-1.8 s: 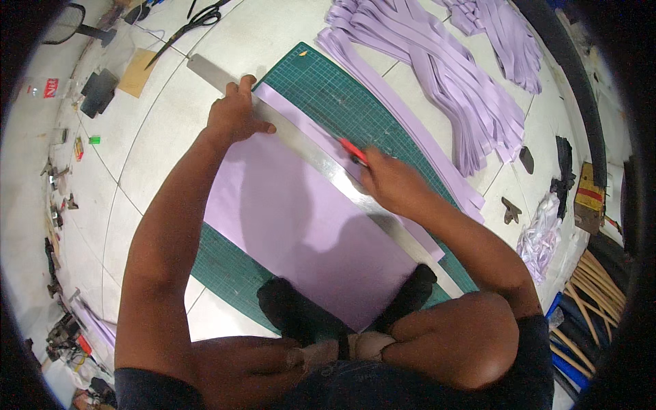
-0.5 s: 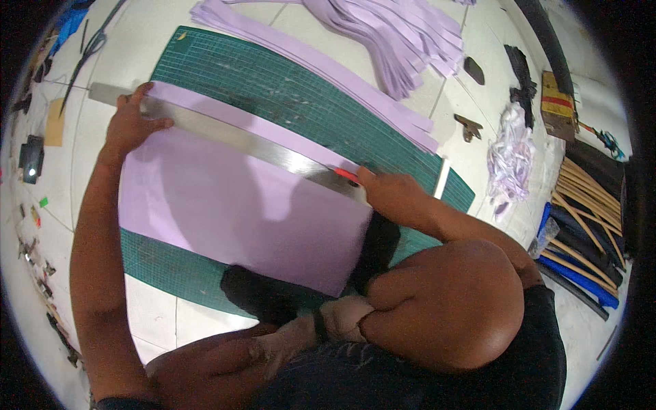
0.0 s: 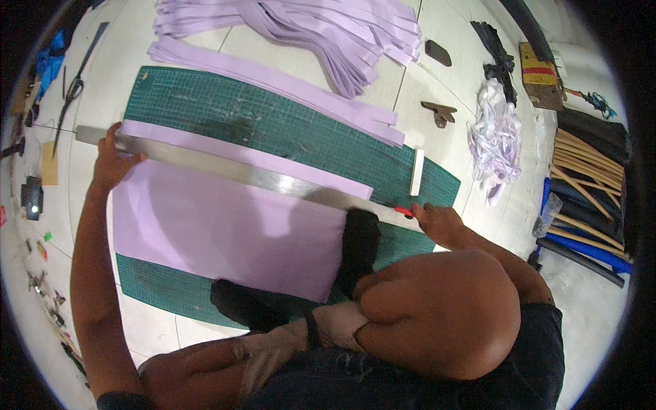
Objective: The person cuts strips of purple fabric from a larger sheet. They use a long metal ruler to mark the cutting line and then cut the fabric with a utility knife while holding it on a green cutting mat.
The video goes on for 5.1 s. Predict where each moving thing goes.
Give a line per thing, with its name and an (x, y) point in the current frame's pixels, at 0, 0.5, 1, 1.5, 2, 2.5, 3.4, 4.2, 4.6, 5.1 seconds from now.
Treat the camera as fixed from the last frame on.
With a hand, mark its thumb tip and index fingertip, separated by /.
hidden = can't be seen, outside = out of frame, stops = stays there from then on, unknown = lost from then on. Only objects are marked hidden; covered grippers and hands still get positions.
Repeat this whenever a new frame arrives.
red utility knife: (404, 211) (351, 155) (318, 152) (390, 134) (410, 195) (439, 194) (384, 192) (377, 221) stops
long metal ruler: (244, 174) (244, 174) (244, 174) (244, 174) (244, 174) (244, 174) (263, 162) (251, 188) (251, 182) (250, 177)
purple fabric strip: (244, 155) (234, 155) (182, 101) (273, 86) (290, 87) stops
left hand: (139, 156)/(118, 126) (123, 114)/(120, 112) unknown
right hand: (422, 221)/(420, 212) (342, 182)/(352, 159) (304, 180)/(319, 154) (390, 149)/(404, 136) (399, 201)/(413, 191) (429, 209)/(442, 197) (374, 216)/(391, 196) (373, 239)/(380, 217) stops

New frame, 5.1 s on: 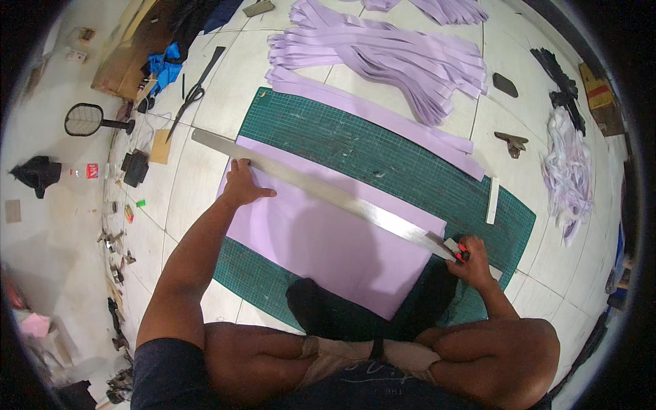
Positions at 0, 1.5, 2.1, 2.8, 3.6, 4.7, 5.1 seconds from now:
red utility knife: (459, 251) (480, 249) (485, 235) (491, 228) (497, 199) (466, 192) (466, 191)
long metal ruler: (346, 201) (360, 203) (340, 193) (347, 199) (355, 224) (357, 216) (357, 215)
white rectangular measuring guide: (493, 200) (493, 200) (493, 200) (493, 200) (471, 217) (447, 211) (448, 211)
left hand: (271, 195)/(246, 155) (277, 180)/(248, 158) (282, 181)/(251, 160) (276, 181)/(246, 157) (264, 184)/(238, 160) (267, 182)/(238, 158) (269, 181)/(239, 158)
right hand: (450, 266)/(460, 245) (460, 264)/(482, 249) (464, 255)/(482, 238) (479, 234)/(488, 230) (477, 205)/(483, 197) (450, 201)/(459, 191) (451, 201)/(461, 190)

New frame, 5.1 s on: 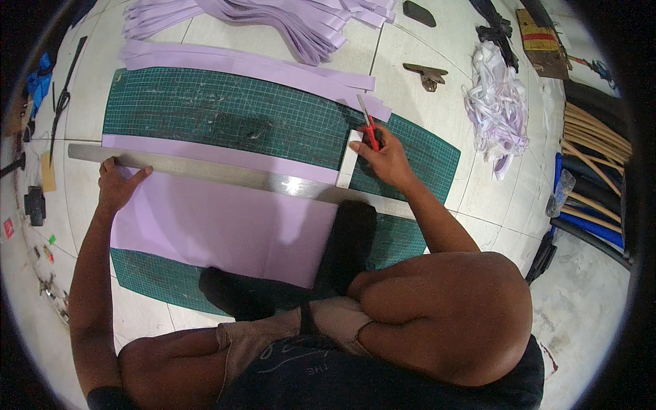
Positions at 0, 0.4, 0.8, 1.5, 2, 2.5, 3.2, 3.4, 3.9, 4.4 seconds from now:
red utility knife: (370, 132) (374, 132) (321, 74) (126, 79) (128, 80) (129, 80) (160, 55) (149, 113) (122, 147) (131, 149)
long metal ruler: (249, 178) (242, 176) (190, 169) (134, 168) (132, 165) (132, 165) (140, 166) (115, 162) stops
white rectangular measuring guide: (350, 159) (351, 159) (302, 132) (122, 117) (121, 118) (122, 118) (130, 83) stops
left hand: (146, 172)/(113, 157) (147, 174)/(115, 156) (154, 171)/(114, 158) (158, 168)/(116, 159) (159, 166)/(117, 157) (159, 168)/(118, 157) (125, 161)/(113, 154) (127, 159)/(107, 147) (128, 160)/(102, 143) (125, 162)/(111, 134)
right hand: (351, 146)/(363, 131) (355, 146)/(365, 131) (297, 108)/(306, 86) (120, 102)/(131, 90) (120, 101)/(132, 89) (123, 100)/(133, 90) (147, 74)/(169, 56) (147, 129)/(165, 114) (136, 153)/(138, 145) (144, 154)/(147, 145)

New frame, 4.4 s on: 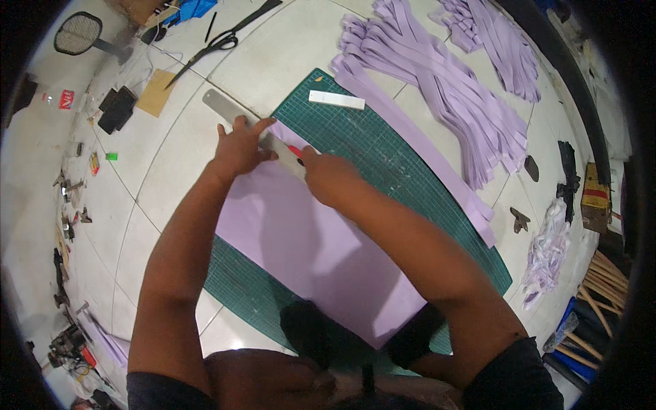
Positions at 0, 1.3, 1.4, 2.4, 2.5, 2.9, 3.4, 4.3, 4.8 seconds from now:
red utility knife: (296, 153) (407, 216) (391, 204) (321, 170) (361, 204) (452, 291) (473, 284) (281, 141) (371, 214)
left hand: (271, 156)/(271, 119) (269, 155)/(262, 112) (269, 155)/(261, 111) (269, 156)/(271, 119) (268, 153)/(271, 118) (257, 149)/(263, 115) (262, 152)/(258, 116) (272, 157)/(272, 118) (267, 154)/(267, 117)
right hand: (311, 168)/(313, 161) (417, 240)/(424, 229) (399, 226)/(406, 215) (336, 184)/(337, 178) (377, 222)/(377, 211) (460, 305)/(461, 294) (482, 295)/(486, 288) (294, 158)/(299, 151) (386, 231)/(385, 221)

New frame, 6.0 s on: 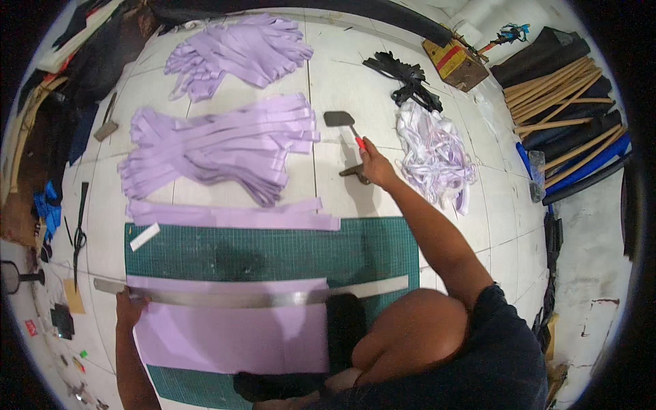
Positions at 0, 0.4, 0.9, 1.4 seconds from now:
red utility knife: (360, 142) (350, 132) (344, 137) (367, 102)
dark sharpening stone: (338, 119) (335, 121) (363, 108) (364, 107)
left hand: (147, 303)/(126, 285) (149, 312)/(129, 289) (147, 313)/(131, 290) (146, 317)/(129, 295)
right hand: (363, 149)/(367, 137) (349, 138)/(355, 129) (337, 140)/(346, 137) (356, 112)/(376, 119)

